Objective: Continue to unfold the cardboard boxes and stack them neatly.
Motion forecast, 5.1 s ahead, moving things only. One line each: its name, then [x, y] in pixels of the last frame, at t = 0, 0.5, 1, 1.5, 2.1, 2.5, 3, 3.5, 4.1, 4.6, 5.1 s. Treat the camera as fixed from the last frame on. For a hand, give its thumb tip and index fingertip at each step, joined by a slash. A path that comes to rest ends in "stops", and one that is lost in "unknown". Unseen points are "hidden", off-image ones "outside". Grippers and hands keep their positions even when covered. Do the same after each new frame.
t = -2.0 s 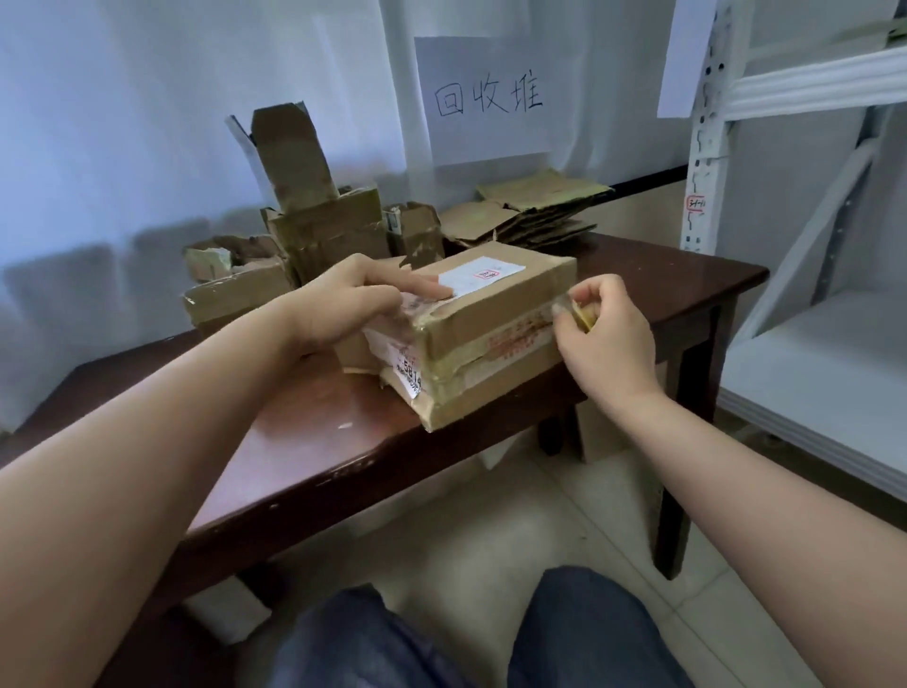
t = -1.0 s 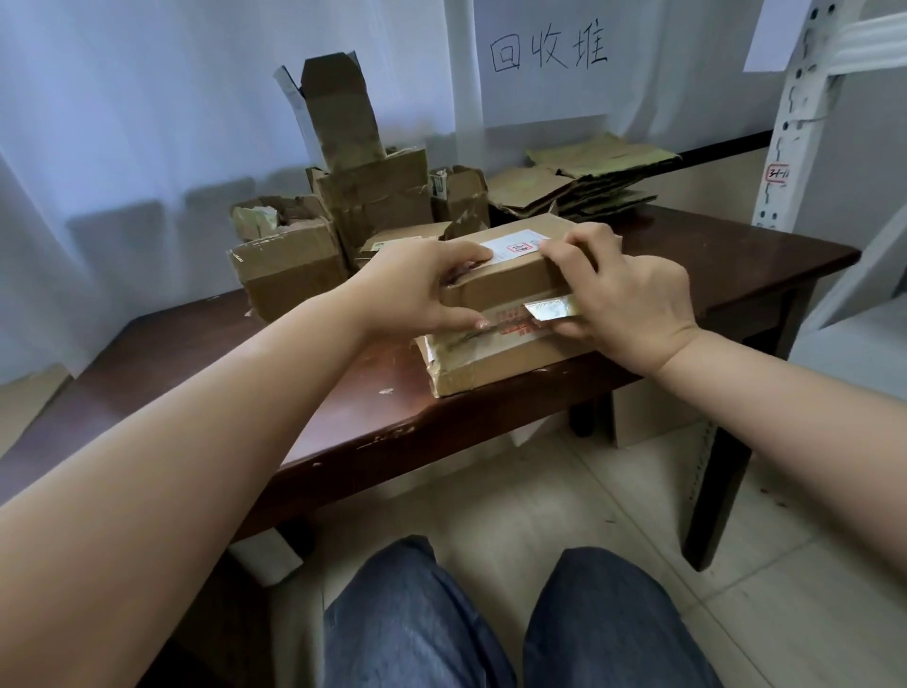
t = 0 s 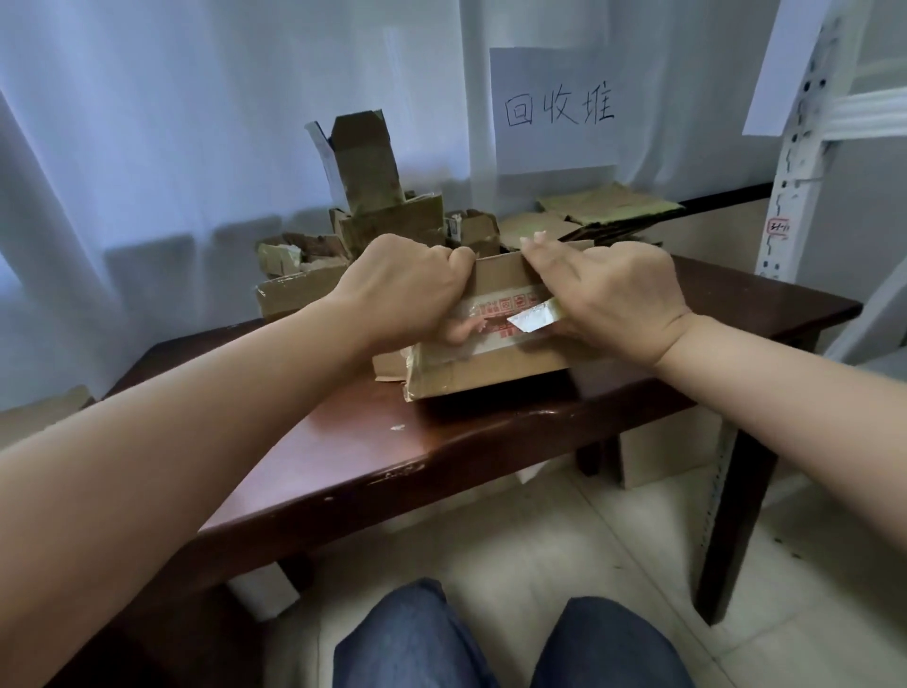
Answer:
cardboard box with white shipping label: [496, 319] [489, 339] [505, 345] [502, 344] [513, 346] [513, 337] [516, 342] [519, 339] [520, 336] [518, 334] [513, 338]
yellow utility knife: [546, 314] [529, 341] [557, 369] [587, 361] [646, 337] [555, 409] [630, 377] [625, 331] [695, 336] [566, 424] [576, 417]
left hand: [489, 319]/[455, 265] [495, 335]/[467, 269] [470, 378]/[464, 300] [473, 372]/[494, 290] [457, 329]/[457, 343] [466, 326]/[457, 344] [471, 322]/[442, 339] [464, 321]/[447, 343] [469, 318]/[454, 330] [465, 314]/[446, 337] [467, 317]/[431, 337]
right hand: [548, 275]/[536, 241] [532, 308]/[521, 283] [555, 350]/[545, 300] [594, 364]/[591, 292] [599, 316]/[624, 296] [544, 404]/[509, 370] [584, 379]/[603, 342] [628, 333]/[620, 326] [671, 350]/[681, 346] [546, 411]/[529, 381] [566, 413]/[551, 365]

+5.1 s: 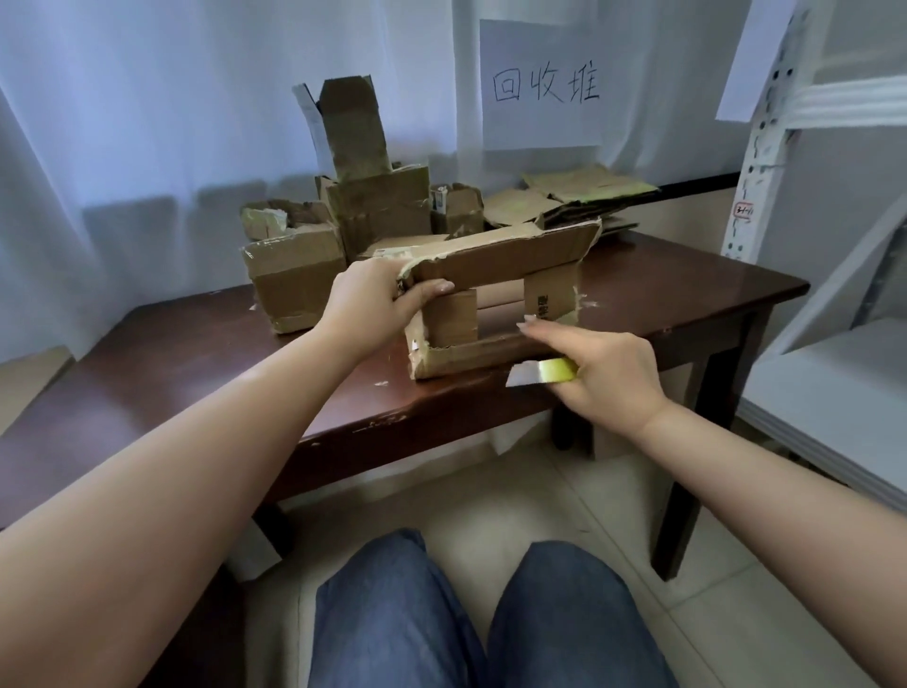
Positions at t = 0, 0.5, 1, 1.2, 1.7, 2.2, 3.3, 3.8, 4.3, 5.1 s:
cardboard box with white shipping label: [493, 298] [497, 299] [500, 298] [501, 296] [500, 295] [501, 302] [513, 303] [528, 309] [537, 321] [524, 325]
yellow utility knife: [548, 372] [596, 291] [620, 301] [630, 304] [550, 378] [598, 363] [592, 296] [699, 302] [683, 247] [630, 287]
left hand: [451, 275]/[417, 296] [452, 277]/[434, 298] [454, 278]/[432, 297] [459, 276]/[432, 298] [452, 271]/[426, 293] [458, 279]/[426, 296] [493, 305]/[446, 256] [472, 353]/[504, 292] [527, 322]/[527, 339] [462, 317]/[408, 315]
right hand: [540, 368]/[528, 324] [605, 274]/[618, 300] [613, 307]/[629, 331] [595, 320]/[630, 311] [544, 368]/[544, 366] [577, 342]/[574, 340] [560, 296]/[585, 266] [653, 311]/[653, 317] [653, 241]/[627, 250] [623, 295]/[624, 294]

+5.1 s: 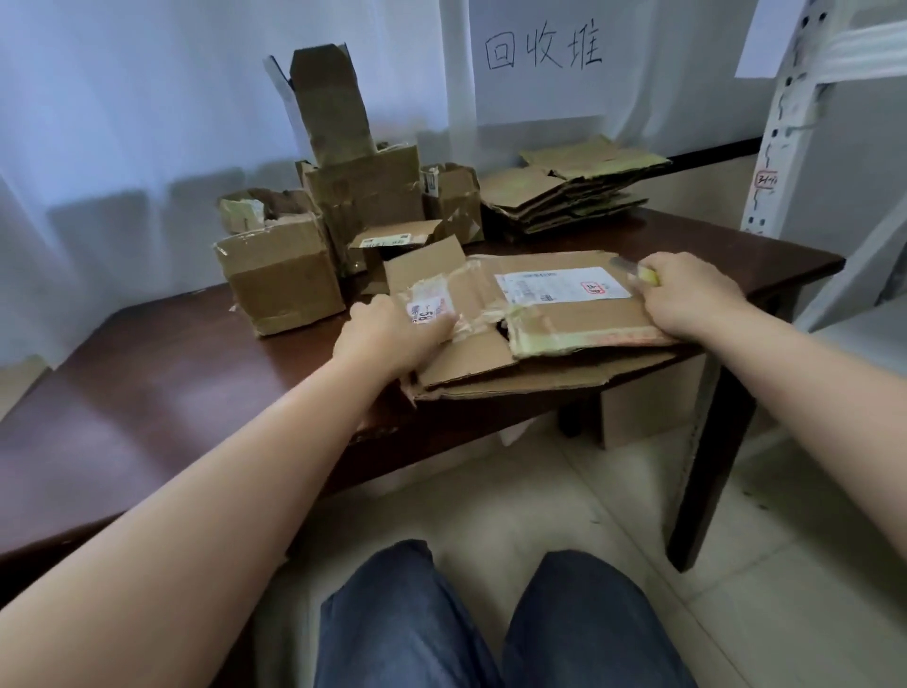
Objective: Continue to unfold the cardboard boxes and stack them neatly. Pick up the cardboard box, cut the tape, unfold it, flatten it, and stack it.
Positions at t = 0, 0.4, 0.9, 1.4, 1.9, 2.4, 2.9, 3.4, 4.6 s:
cardboard box with white shipping label: [524, 319] [534, 315] [564, 183] [551, 138] [542, 193] [540, 197] [536, 218] [539, 219] [560, 174]
yellow utility knife: [642, 272] [665, 305] [708, 146] [626, 108] [600, 169] [601, 159] [579, 182] [588, 184] [543, 131]
left hand: [454, 313]/[396, 312] [452, 322]/[428, 317] [504, 166]/[482, 159] [517, 130]/[498, 135] [521, 170]/[505, 190] [560, 179]/[538, 165] [556, 198]/[535, 190] [560, 204]/[540, 191] [479, 167]/[470, 154]
right hand: [634, 281]/[635, 279] [621, 298]/[677, 327] [719, 148]/[716, 140] [625, 111]/[609, 100] [592, 164]/[585, 161] [596, 160]/[587, 171] [583, 184]/[571, 184] [587, 190]/[569, 181] [528, 130]/[546, 150]

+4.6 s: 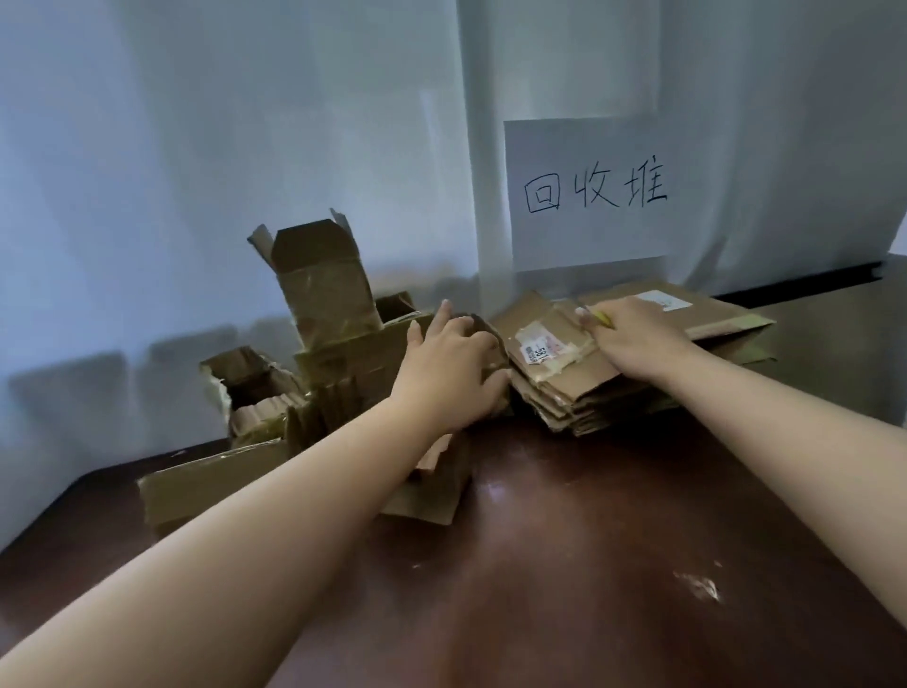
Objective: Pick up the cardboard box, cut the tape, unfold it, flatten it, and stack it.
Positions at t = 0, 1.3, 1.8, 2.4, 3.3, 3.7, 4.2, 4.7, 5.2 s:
cardboard box with white shipping label: [616, 338] [609, 319] stops
yellow utility knife: [598, 315] [392, 312] [344, 230] [376, 201] [424, 446] [480, 552] outside outside outside
cardboard box with yellow tape: [366, 369] [377, 375] [321, 302] [299, 310] [353, 618] [365, 589] [346, 643] [352, 633] [348, 648]
small narrow open cardboard box: [322, 284] [291, 278] outside [44, 559] stops
left hand: [509, 364]/[498, 336] [291, 307]/[257, 251] [17, 368]/outside [84, 415]/[38, 278] [189, 543]/[170, 553] [170, 499]/[144, 449] [320, 670]/[363, 583] [322, 662]/[359, 586] outside/[359, 609]
right hand: [576, 309]/[603, 342] [407, 324]/[398, 323] [374, 252]/[364, 239] [367, 239]/[360, 229] [380, 493]/[408, 450] [430, 553]/[478, 525] outside outside outside

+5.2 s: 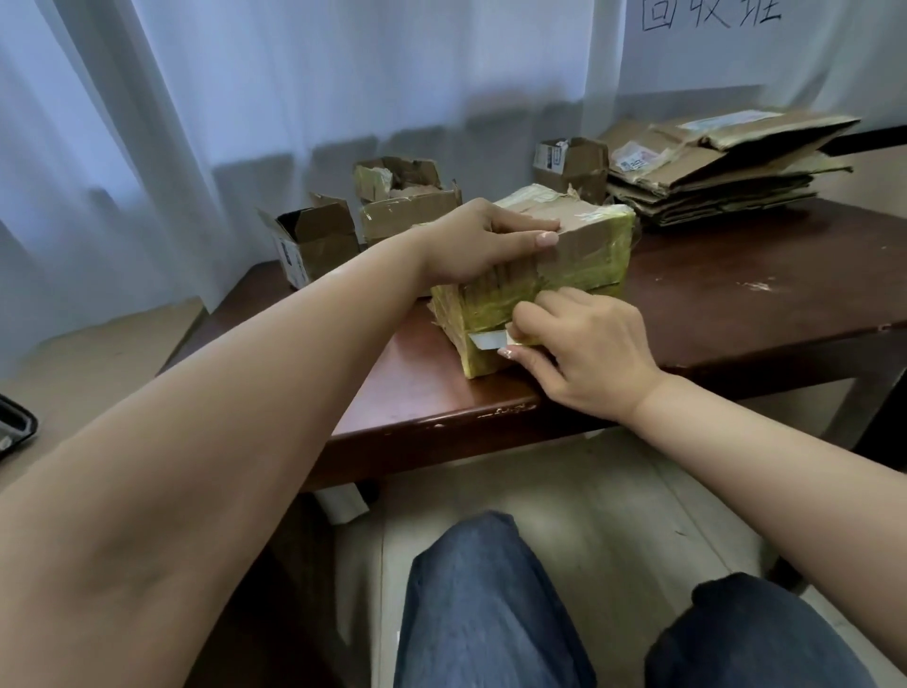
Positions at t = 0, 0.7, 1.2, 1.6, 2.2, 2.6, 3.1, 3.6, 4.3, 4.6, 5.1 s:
yellow utility knife: [503, 339] [513, 334] [547, 315] [645, 295] [681, 277] [663, 250] [642, 283] [651, 291] [650, 298] [700, 269] [814, 300]
cardboard box with yellow tape: [530, 281] [536, 276] [535, 282] [536, 286] [544, 285] [545, 284] [541, 284] [556, 276] [553, 277] [561, 271] [649, 273]
left hand: [552, 241]/[555, 232] [555, 242]/[554, 236] [540, 251]/[545, 238] [540, 252]/[548, 237] [576, 261]/[564, 218] [583, 258]/[599, 202] [581, 252]/[599, 201] [583, 245]/[577, 191] [484, 320]/[528, 247] [567, 288]/[563, 231] [715, 232]/[716, 214]
right hand: [503, 341]/[525, 330] [515, 339]/[536, 332] [550, 320]/[570, 319] [629, 299]/[652, 299] [685, 258]/[677, 275] [669, 248]/[665, 259] [651, 271]/[649, 275] [662, 280]/[660, 283] [662, 280]/[661, 286] [715, 264]/[710, 268] [813, 295]/[806, 281]

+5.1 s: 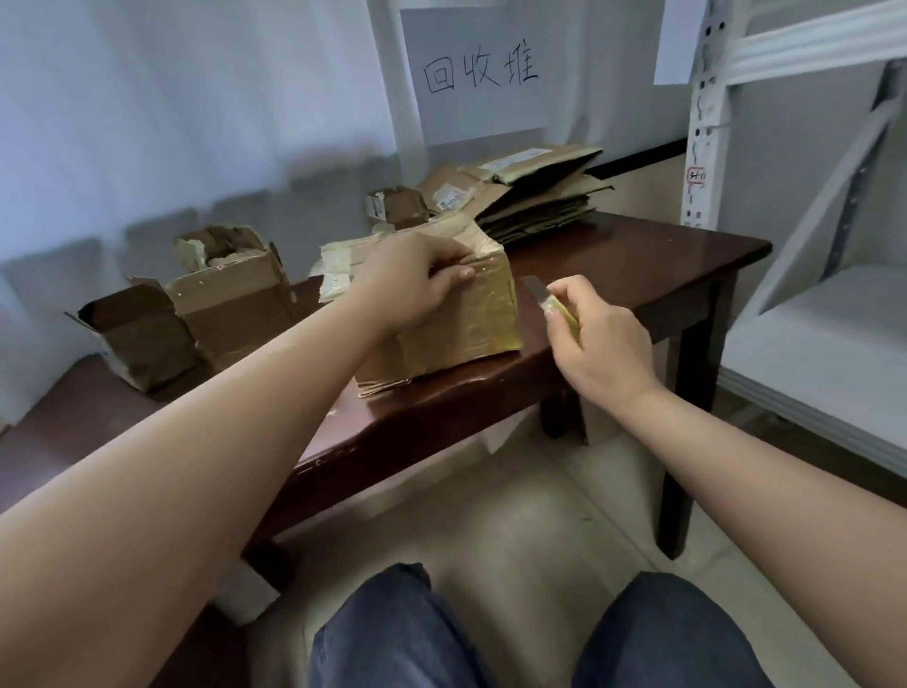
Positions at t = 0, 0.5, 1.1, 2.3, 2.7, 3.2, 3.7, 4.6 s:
yellow utility knife: [554, 305] [541, 298] [532, 319] [555, 292] [500, 283] [497, 248] [493, 214] [517, 198]
cardboard box with yellow tape: [432, 305] [430, 307] [426, 311] [465, 300] [452, 301] [455, 297] [449, 294] [444, 292]
left hand: [470, 263]/[474, 247] [470, 277]/[469, 258] [470, 277]/[471, 264] [482, 297]/[471, 258] [408, 298]/[425, 273] [427, 313]/[424, 268] [430, 301]/[410, 255] [389, 271]/[386, 273]
right hand: [549, 302]/[547, 291] [533, 292]/[529, 271] [540, 326]/[535, 313] [519, 296]/[543, 258] [477, 334]/[492, 252] [489, 327]/[496, 257] [481, 306]/[500, 236] [483, 253]/[507, 205]

